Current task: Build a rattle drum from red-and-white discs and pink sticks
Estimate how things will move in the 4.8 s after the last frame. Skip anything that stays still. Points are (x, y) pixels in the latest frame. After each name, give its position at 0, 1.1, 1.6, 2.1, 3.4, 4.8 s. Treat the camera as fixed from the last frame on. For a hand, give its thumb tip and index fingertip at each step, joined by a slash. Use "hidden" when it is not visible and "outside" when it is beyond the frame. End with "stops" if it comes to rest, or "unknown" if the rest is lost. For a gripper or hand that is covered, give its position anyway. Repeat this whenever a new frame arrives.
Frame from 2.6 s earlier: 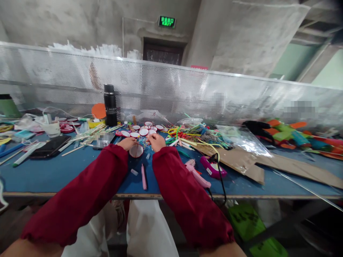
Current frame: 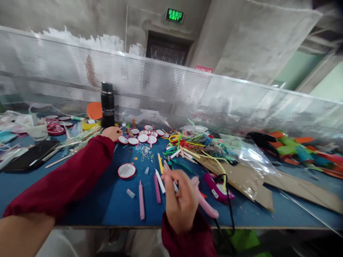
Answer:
long wooden chopstick: hidden hidden hidden hidden (119, 186) (194, 197)
trimmed wooden chopstick: hidden hidden hidden hidden (122, 186) (196, 195)
left hand: (122, 134)/(122, 136) (78, 137)/(77, 139) (85, 143)/(85, 141) unknown
right hand: (168, 177)/(163, 173) (158, 205)/(151, 199) (158, 204)/(152, 199) (157, 204)/(152, 199) (135, 216)/(130, 215) (210, 200)/(195, 196)

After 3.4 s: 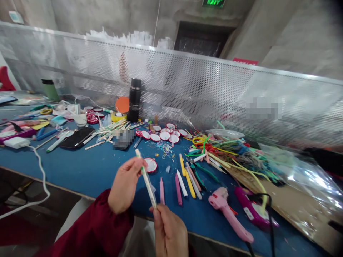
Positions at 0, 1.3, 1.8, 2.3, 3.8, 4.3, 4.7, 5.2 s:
long wooden chopstick: (146, 180) (235, 216) (236, 229) (271, 256) (132, 162) (130, 159) (127, 160) (117, 170)
trimmed wooden chopstick: (147, 180) (235, 213) (237, 226) outside (133, 163) (131, 160) (129, 161) (140, 179)
clear plastic chopstick wrapper: (145, 176) hidden hidden (202, 145) (195, 209) stops
green-handled cutting pliers: (200, 171) (200, 171) (200, 171) (200, 171) hidden (199, 172) (203, 164) (218, 153)
left hand: (143, 161)/(145, 168) (136, 253)/outside unknown
right hand: (158, 212)/(152, 209) (256, 225)/(233, 213) (244, 237)/(228, 222) outside (202, 183)/(198, 175) (206, 173)/(202, 170) (216, 162)/(211, 157) (249, 155)/(238, 143)

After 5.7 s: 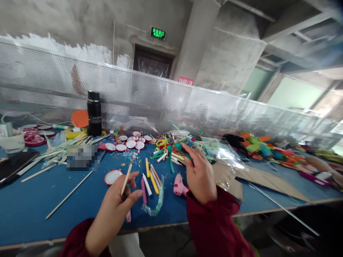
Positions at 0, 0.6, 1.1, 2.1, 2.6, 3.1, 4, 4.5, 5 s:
trimmed wooden chopstick: (126, 181) (133, 217) outside (125, 236) (127, 235) hidden hidden hidden hidden
green-handled cutting pliers: (173, 152) (138, 208) outside outside outside outside (144, 169) stops
left hand: (140, 188)/(139, 175) (141, 213)/(142, 210) outside/(145, 249) (117, 239)/(120, 243) (117, 242)/(119, 247) unknown
right hand: (188, 157)/(182, 145) (132, 250)/(149, 209) outside/(147, 233) outside/(142, 249) outside/(142, 249) outside (139, 166)/(140, 166) stops

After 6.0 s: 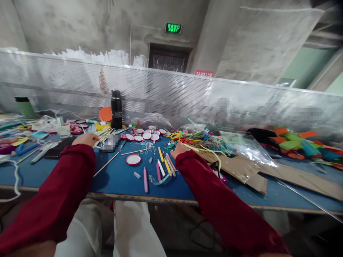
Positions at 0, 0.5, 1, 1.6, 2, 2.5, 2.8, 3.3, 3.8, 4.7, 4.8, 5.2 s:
green-handled cutting pliers: (171, 146) (177, 152) stops
pink glue gun: (198, 176) (198, 176) (198, 176) (198, 176) (198, 176) (198, 176) (198, 176) (198, 176) (196, 176) (180, 187) stops
short wooden stick piece: hidden hidden hidden hidden hidden (143, 167) (143, 167) (151, 172) (155, 165) (157, 166) stops
left hand: (97, 141)/(98, 140) (102, 143)/(97, 143) (96, 146)/(94, 145) (104, 143)/(100, 143) (104, 135)/(104, 137) (145, 165)/(140, 165) (143, 158)/(142, 163) (149, 173)/(149, 172) (151, 165)/(150, 166) (155, 166)/(154, 166) stops
right hand: (173, 151)/(177, 147) (167, 148)/(174, 143) (122, 142)/(116, 137) (133, 129)/(126, 124) (158, 149)/(152, 144) (145, 167)/(142, 167) (147, 166)/(145, 169) (155, 169)/(152, 178) (202, 182)/(202, 181) (180, 203)/(178, 192) (179, 204)/(179, 193) (177, 205)/(181, 191)

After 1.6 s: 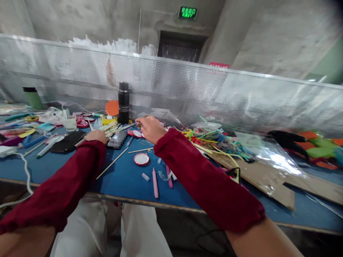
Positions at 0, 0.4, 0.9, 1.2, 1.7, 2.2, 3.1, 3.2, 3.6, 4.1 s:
pink glue gun: (216, 184) (216, 184) (216, 184) (216, 184) (216, 184) (212, 183) (196, 198) (195, 197) stops
short wooden stick piece: hidden hidden (155, 171) (154, 172) (163, 178) (167, 169) (169, 170) (169, 170) (169, 172) (170, 173)
left hand: (110, 139)/(106, 139) (110, 131)/(110, 133) (156, 169)/(150, 168) (154, 162)/(152, 166) (161, 179)/(161, 178) (162, 169)/(161, 169) (167, 170)/(166, 170) (166, 170)/(166, 170) (167, 172)/(167, 172) (168, 173)/(168, 174)
right hand: (142, 127)/(135, 121) (172, 152)/(165, 146) (156, 172)/(153, 171) (159, 170)/(156, 174) (169, 176)/(164, 184) (220, 191)/(219, 189) (198, 217)/(193, 202) (196, 218)/(194, 204) (193, 218)/(196, 202) (192, 215)/(193, 202)

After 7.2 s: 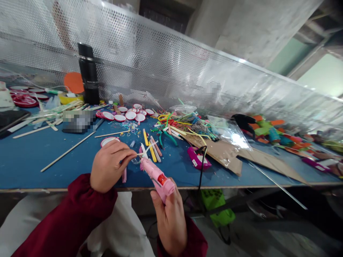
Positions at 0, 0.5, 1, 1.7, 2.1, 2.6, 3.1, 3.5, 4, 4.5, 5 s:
pink glue gun: (158, 177) (160, 176) (161, 175) (161, 174) (158, 176) (159, 176) (160, 175) (177, 162) (181, 171) stops
left hand: (135, 154)/(137, 155) (135, 155)/(137, 155) (135, 155)/(136, 155) (135, 153)/(135, 154) (135, 154)/(135, 153) (135, 154)/(136, 154) (135, 154)/(136, 155) (132, 149)/(131, 150) (133, 149)/(132, 150) (130, 152)/(131, 155) (128, 152)/(128, 155)
right hand: (154, 193)/(161, 179) (156, 192)/(163, 179) (155, 191)/(164, 176) (154, 191)/(164, 177) (154, 192)/(161, 178) (154, 192)/(162, 178) (155, 191)/(163, 177) (174, 168)/(184, 156) (164, 158)/(162, 158) (146, 154)/(144, 155) (142, 152)/(142, 154)

